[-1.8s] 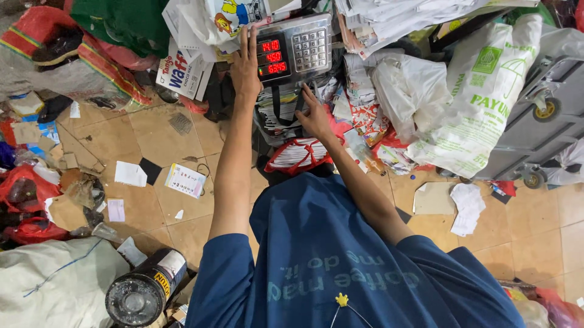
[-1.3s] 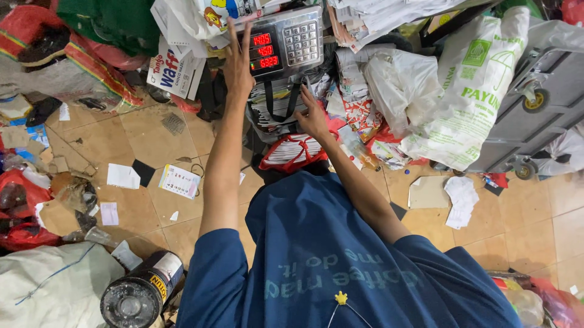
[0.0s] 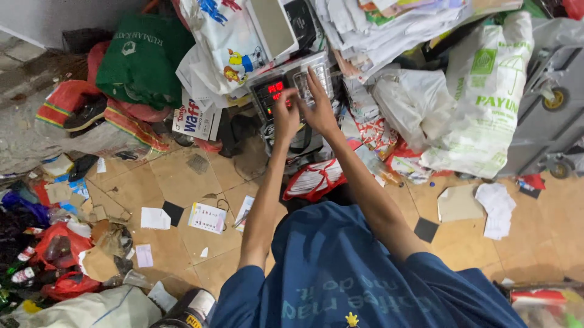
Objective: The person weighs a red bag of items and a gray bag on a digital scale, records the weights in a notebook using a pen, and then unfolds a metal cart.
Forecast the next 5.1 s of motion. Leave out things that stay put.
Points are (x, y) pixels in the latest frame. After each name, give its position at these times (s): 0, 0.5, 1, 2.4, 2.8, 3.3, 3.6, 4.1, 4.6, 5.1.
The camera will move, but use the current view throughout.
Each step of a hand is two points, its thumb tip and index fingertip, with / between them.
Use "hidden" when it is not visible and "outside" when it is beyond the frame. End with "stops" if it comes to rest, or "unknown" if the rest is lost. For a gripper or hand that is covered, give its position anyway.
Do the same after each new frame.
small lined notebook: (272, 26) (300, 28) hidden (333, 215) (378, 215) (396, 234) (386, 285) (337, 265) (343, 263) (359, 282)
blue pencil: hidden hidden hidden (305, 193) (348, 202) (364, 206) (346, 198) (318, 241) (337, 237) (369, 199)
left hand: (294, 101)/(296, 92) (272, 46)/(234, 37) unknown
right hand: (298, 100)/(307, 72) (323, 64)/(328, 41) (318, 83)/(318, 58) (312, 214)/(306, 193) (342, 201)/(332, 189) (334, 193)/(339, 185) (327, 189)/(318, 169) (298, 235)/(292, 211) (315, 225)/(312, 204) (356, 178)/(355, 157)

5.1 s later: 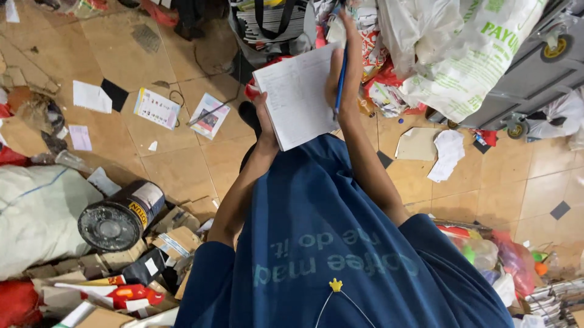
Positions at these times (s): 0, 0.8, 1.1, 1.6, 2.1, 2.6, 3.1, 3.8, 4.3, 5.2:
small lined notebook: (301, 97) (340, 103) (337, 102) (316, 101) (317, 95) (315, 92) (315, 92) (325, 100) (325, 99) (318, 96)
blue pencil: (341, 80) (370, 112) (369, 113) (342, 119) (338, 112) (342, 108) (341, 109) (354, 128) (351, 120) (352, 108)
left hand: (263, 92)/(281, 77) (302, 100)/(319, 104) (293, 108)/(315, 107) (271, 107)/(298, 94) (269, 97)/(297, 84) (270, 96)/(296, 81) (270, 97)/(296, 81) (278, 103)/(306, 90) (278, 102)/(307, 91) (271, 95)/(300, 85)
right hand: (333, 48)/(338, 20) (328, 104)/(340, 105) (315, 106)/(334, 112) (286, 113)/(305, 118) (283, 105)/(302, 111) (286, 101)/(305, 107) (290, 100)/(308, 108) (303, 109)/(321, 118) (298, 112)/(316, 115) (299, 105)/(315, 108)

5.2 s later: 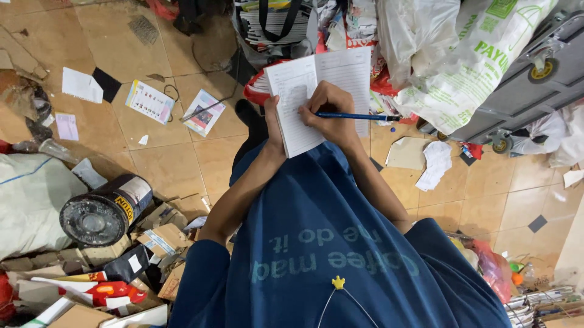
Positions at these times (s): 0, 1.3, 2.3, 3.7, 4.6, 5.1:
small lined notebook: (318, 100) (315, 97) (313, 99) (310, 98) (344, 127) (359, 134)
blue pencil: (352, 116) (348, 109) (350, 110) (352, 119) (395, 131) (422, 120)
left hand: (273, 96)/(301, 89) (275, 96)/(305, 86) (272, 98)/(302, 90) (263, 93)/(297, 85) (326, 113)/(343, 111) (338, 126)/(357, 124)
right hand: (301, 109)/(317, 113) (298, 104)/(314, 109) (299, 106)/(315, 111) (304, 102)/(320, 108) (357, 105)/(371, 110) (382, 97)/(396, 102)

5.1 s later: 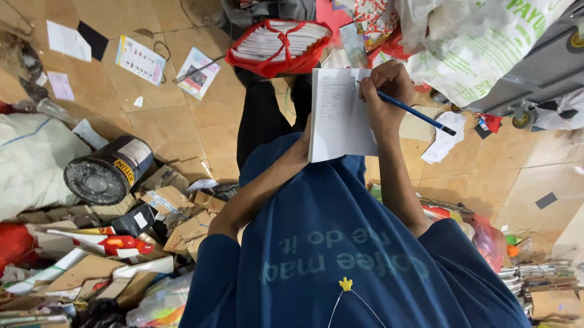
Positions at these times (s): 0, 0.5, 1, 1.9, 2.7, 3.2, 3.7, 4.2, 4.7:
small lined notebook: (347, 113) (314, 111) (277, 85) (296, 70) (274, 68) (273, 69) (278, 66) (279, 64) (290, 71)
blue pencil: (408, 108) (359, 112) (308, 119) (345, 90) (306, 99) (305, 99) (310, 94) (314, 89) (332, 94)
left hand: (324, 103)/(346, 101) (289, 97)/(314, 95) (210, 70)/(259, 59) (233, 69)/(268, 42) (208, 58)/(254, 43) (206, 56)/(251, 38) (210, 55)/(255, 37) (212, 52)/(257, 36) (224, 54)/(271, 40)
right hand: (366, 78)/(381, 85) (316, 86)/(330, 89) (258, 91)/(274, 102) (292, 71)/(309, 78) (258, 69)/(278, 89) (258, 68)/(276, 91) (264, 63)/(281, 87) (265, 61)/(284, 82) (292, 47)/(306, 65)

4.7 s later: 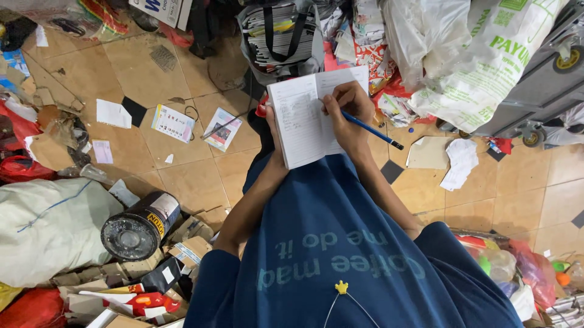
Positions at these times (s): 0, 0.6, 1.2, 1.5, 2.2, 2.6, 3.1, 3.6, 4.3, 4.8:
small lined notebook: (318, 115) (329, 117) (335, 118) (334, 118) (321, 115) (320, 115) (307, 109) (302, 106) (317, 111) (343, 115)
blue pencil: (364, 127) (368, 138) (374, 136) (374, 136) (362, 131) (345, 119) (333, 126) (328, 125) (355, 136) (387, 131)
left hand: (264, 107)/(301, 93) (277, 104)/(316, 96) (282, 101)/(326, 97) (283, 102)/(323, 97) (269, 107)/(306, 93) (268, 107)/(298, 92) (256, 105)/(288, 90) (252, 102)/(286, 86) (265, 111)/(298, 94) (292, 117)/(324, 98)
right hand: (328, 95)/(340, 107) (333, 112)/(344, 123) (342, 106)/(351, 120) (342, 106)/(351, 120) (328, 107)/(340, 118) (320, 100)/(327, 99) (311, 112)/(315, 107) (306, 108)/(311, 104) (322, 120)/(332, 120) (348, 120)/(359, 118)

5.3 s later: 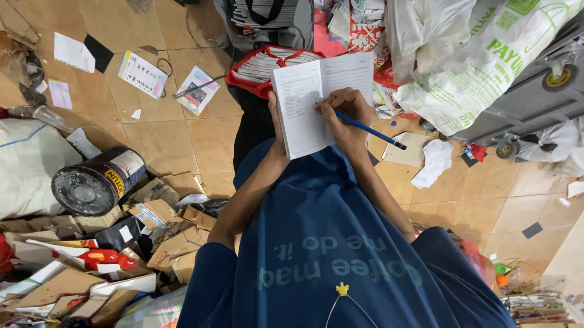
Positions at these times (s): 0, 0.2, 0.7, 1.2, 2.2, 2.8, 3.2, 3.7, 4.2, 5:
small lined notebook: (323, 104) (313, 103) (294, 102) (293, 94) (293, 88) (300, 90) (303, 90) (310, 91) (311, 89) (282, 99)
blue pencil: (362, 127) (352, 129) (321, 119) (317, 117) (318, 120) (327, 118) (332, 115) (342, 110) (345, 112) (328, 86)
left hand: (267, 96)/(309, 86) (257, 94)/(299, 83) (238, 85)/(281, 78) (241, 73)/(281, 71) (238, 74)/(280, 67) (243, 77)/(281, 64) (247, 77)/(286, 66) (255, 77)/(291, 64) (257, 80)/(292, 65) (235, 80)/(270, 65)
right hand: (324, 104)/(336, 105) (313, 105)/(325, 105) (286, 91)/(298, 94) (284, 84)/(294, 86) (286, 89)/(294, 89) (294, 89)/(299, 83) (300, 88)/(303, 79) (310, 84)/(313, 76) (313, 87)/(317, 78) (289, 54)/(297, 48)

